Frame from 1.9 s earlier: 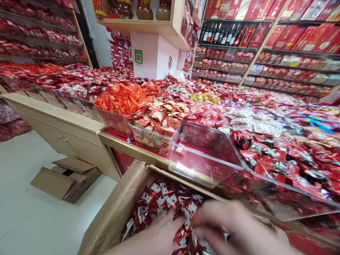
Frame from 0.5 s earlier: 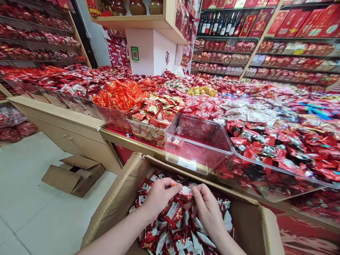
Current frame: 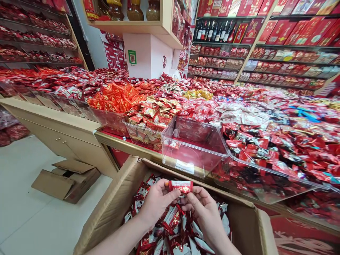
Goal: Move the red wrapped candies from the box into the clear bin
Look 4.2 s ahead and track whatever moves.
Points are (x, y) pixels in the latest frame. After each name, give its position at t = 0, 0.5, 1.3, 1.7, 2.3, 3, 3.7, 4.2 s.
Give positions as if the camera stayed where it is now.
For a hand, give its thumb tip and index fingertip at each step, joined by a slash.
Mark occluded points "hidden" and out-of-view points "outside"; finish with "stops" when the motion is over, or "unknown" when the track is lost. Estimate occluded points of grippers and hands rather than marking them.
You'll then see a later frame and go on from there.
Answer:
red and white wrapped candy: (181, 186) (185, 186) (174, 195) (179, 197) (182, 195) (182, 200) (178, 200) (180, 188)
left hand: (181, 192)/(178, 189) (179, 194)/(177, 180) (180, 201)/(181, 195) (180, 196)/(180, 201) (180, 192)/(180, 194) (179, 198)/(181, 198) (177, 186)/(181, 183) (180, 193)/(173, 178)
right hand: (190, 192)/(189, 192) (193, 193)/(193, 193) (181, 207)/(181, 200) (181, 202)/(180, 197) (186, 198)/(186, 192) (181, 207)/(181, 194) (186, 212)/(177, 207) (185, 201)/(185, 201)

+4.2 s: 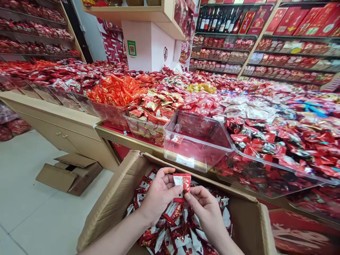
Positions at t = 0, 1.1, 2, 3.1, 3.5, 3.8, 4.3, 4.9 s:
red and white wrapped candy: (182, 182) hidden hidden (185, 142) stops
left hand: (182, 187)/(175, 172) (185, 210)/(189, 204) (177, 239)/(186, 234) (186, 200)/(186, 185) (187, 194)/(187, 188) (188, 196)/(189, 188) (185, 199)/(186, 190) (181, 190)/(184, 194)

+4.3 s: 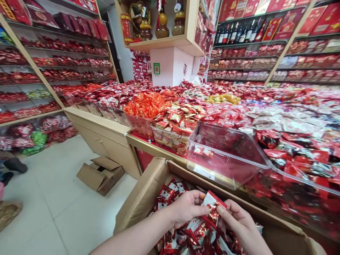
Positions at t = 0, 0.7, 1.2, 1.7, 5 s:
red and white wrapped candy: (214, 205) (215, 205) (213, 202) (214, 212) (222, 158)
left hand: (214, 212)/(213, 202) (209, 201)/(211, 207) (213, 203)/(210, 203) (211, 204)/(207, 202) unknown
right hand: (219, 208)/(225, 219) (217, 212)/(219, 219) (219, 205)/(223, 213) (223, 213)/(218, 194) (204, 147)/(205, 145)

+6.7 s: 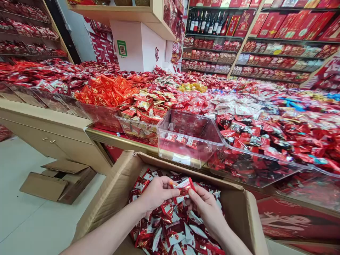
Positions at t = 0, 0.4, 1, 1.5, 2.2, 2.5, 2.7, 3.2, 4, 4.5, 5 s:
red and white wrapped candy: (184, 186) (182, 191) (180, 191) (212, 160) (165, 148) (166, 145) stops
left hand: (182, 192)/(179, 189) (178, 187)/(179, 179) (180, 190)/(176, 174) (175, 179)/(179, 185) (184, 224)/(189, 218) (179, 230)/(188, 224) (177, 234)/(181, 227) (171, 248)/(179, 236) (183, 193)/(180, 196) (185, 200)/(183, 190) (184, 202)/(185, 200)
right hand: (190, 190)/(185, 191) (190, 199)/(185, 191) (187, 195)/(188, 195) (218, 166)/(223, 158) (166, 151)/(169, 154) (165, 144)/(169, 150) (169, 130)/(174, 132) (190, 232)/(181, 218) (186, 206)/(184, 209) (196, 205)/(187, 194) (194, 203)/(188, 200)

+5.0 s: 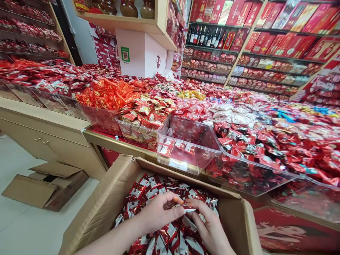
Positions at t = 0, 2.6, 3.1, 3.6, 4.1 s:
red and white wrapped candy: (186, 208) (177, 154) stops
red and white wrapped candy: hidden hidden hidden (178, 212) (178, 201)

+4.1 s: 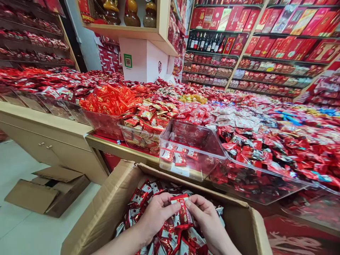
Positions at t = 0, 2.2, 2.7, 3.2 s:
red and white wrapped candy: (182, 210) hidden (188, 161) (189, 162)
left hand: (181, 203)/(182, 204) (179, 231)/(184, 225) (180, 240)/(186, 234) (181, 246)/(186, 239)

